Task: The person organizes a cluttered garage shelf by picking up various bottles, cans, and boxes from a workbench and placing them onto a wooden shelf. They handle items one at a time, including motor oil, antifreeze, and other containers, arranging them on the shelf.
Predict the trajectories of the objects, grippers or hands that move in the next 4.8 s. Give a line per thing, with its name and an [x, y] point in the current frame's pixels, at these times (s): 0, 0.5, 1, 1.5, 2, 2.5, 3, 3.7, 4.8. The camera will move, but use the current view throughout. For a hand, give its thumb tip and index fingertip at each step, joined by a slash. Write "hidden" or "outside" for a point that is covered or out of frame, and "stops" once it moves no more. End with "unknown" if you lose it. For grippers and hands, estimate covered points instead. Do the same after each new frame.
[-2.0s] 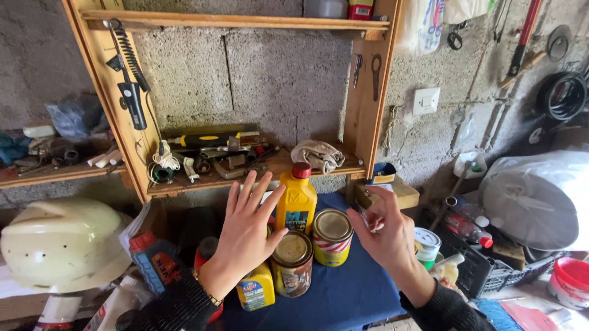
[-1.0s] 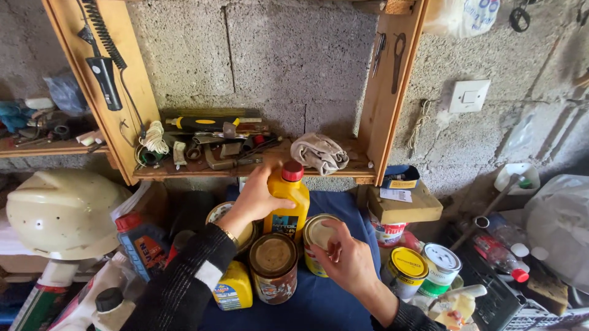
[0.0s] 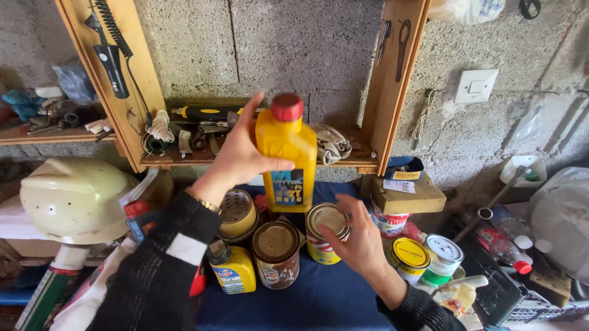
large yellow Mittoil oil bottle with red cap: [286, 156] [304, 152] [324, 153] [368, 68] outside outside outside outside outside
left hand: [290, 167]/[262, 94] [311, 156]/[279, 80] [331, 166]/[298, 100] [347, 171]/[313, 118] [301, 43]/outside [285, 46]/outside [289, 45]/outside outside outside
right hand: [321, 228]/[337, 197] [305, 222]/[331, 180] [314, 213]/[328, 188] [338, 149]/[356, 134] outside outside outside outside outside

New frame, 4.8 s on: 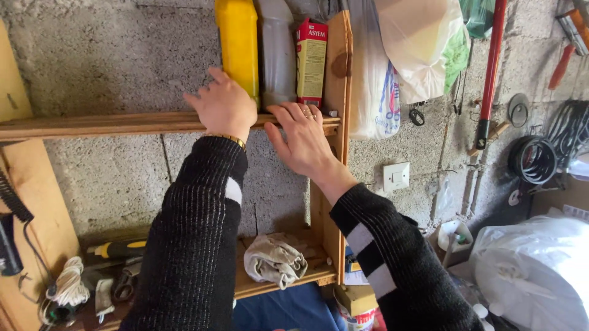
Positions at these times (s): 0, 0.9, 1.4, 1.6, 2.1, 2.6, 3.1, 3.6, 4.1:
large yellow Mittoil oil bottle with red cap: [238, 44] [232, 75] stops
left hand: [245, 91]/[210, 70] outside/[243, 318] outside outside outside outside outside outside outside
right hand: [266, 125]/[268, 108] outside/[339, 314] outside outside outside outside outside outside outside

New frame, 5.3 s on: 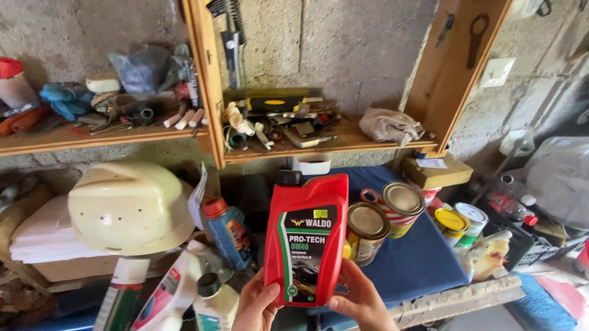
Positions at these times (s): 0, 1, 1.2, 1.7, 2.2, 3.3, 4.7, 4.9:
red Waldo motor oil bottle: [306, 241] [359, 243] [351, 241] [393, 195] outside outside outside outside
left hand: [278, 284]/[284, 263] [330, 285]/[326, 262] [319, 281]/[317, 261] [326, 271]/[309, 221] [374, 95]/[369, 30] [350, 39]/outside [360, 27]/outside [356, 25]/outside
right hand: [330, 300]/[329, 258] [377, 292]/[365, 259] [368, 295]/[359, 260] [400, 247]/[396, 221] [460, 50]/[505, 30] outside outside [380, 41]/[374, 32]

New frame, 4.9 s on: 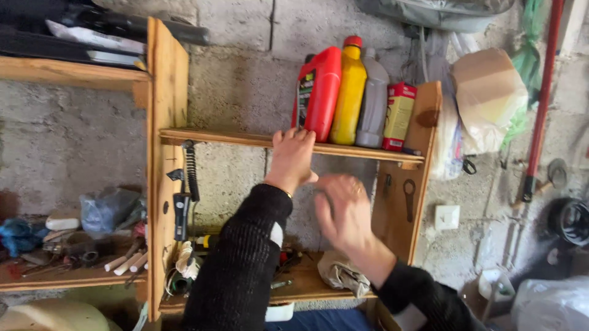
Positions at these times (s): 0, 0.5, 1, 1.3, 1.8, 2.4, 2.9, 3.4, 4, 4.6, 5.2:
left hand: [309, 174]/[314, 135] [343, 253]/[346, 200] outside outside outside outside outside outside outside outside outside
right hand: [318, 196]/[314, 187] outside outside outside outside outside outside outside outside outside outside

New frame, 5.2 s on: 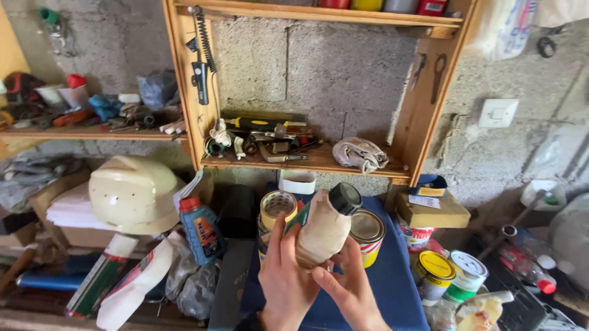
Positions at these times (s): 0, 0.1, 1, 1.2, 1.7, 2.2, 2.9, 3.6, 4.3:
off-white bottle with teal label and black cap: [321, 227] [323, 223] outside outside outside outside outside outside outside
left hand: [330, 255]/[296, 226] [322, 244]/[302, 228] [291, 94]/[286, 32] [291, 74]/[291, 14] [281, 77]/[292, 25] [277, 75]/[286, 18] [273, 76]/[283, 21] [273, 87]/[283, 11] [274, 257]/[261, 225]
right hand: [318, 271]/[331, 231] [316, 260]/[329, 227] [330, 38]/[371, 12] outside outside outside outside/[310, 27] [294, 43]/[298, 44] [328, 259]/[324, 247]

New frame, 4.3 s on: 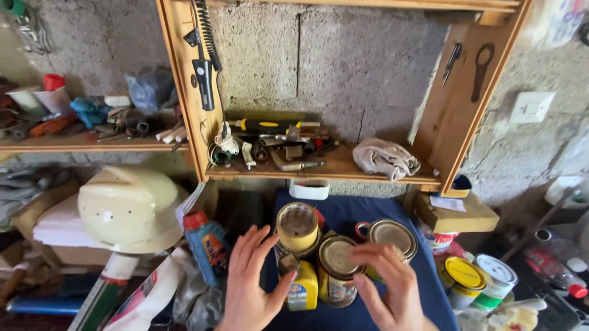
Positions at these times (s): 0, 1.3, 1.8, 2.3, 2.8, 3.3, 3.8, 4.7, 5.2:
small yellow bottle with blue label and black cap: [299, 283] [256, 319] [277, 272] [325, 87] outside outside outside outside outside
left hand: [293, 271]/[277, 236] outside/[264, 306] [222, 292]/[223, 240] [260, 123]/[257, 67] [264, 73]/[258, 8] [252, 69]/[262, 16] [261, 67]/[257, 20] [246, 67]/[249, 15] [268, 81]/[266, 14]
right hand: [359, 277]/[350, 262] outside/[273, 311] [277, 303]/[293, 260] [314, 119]/[340, 104] outside outside [257, 21]/[275, 16] outside/[261, 12] [223, 146]/[243, 129]

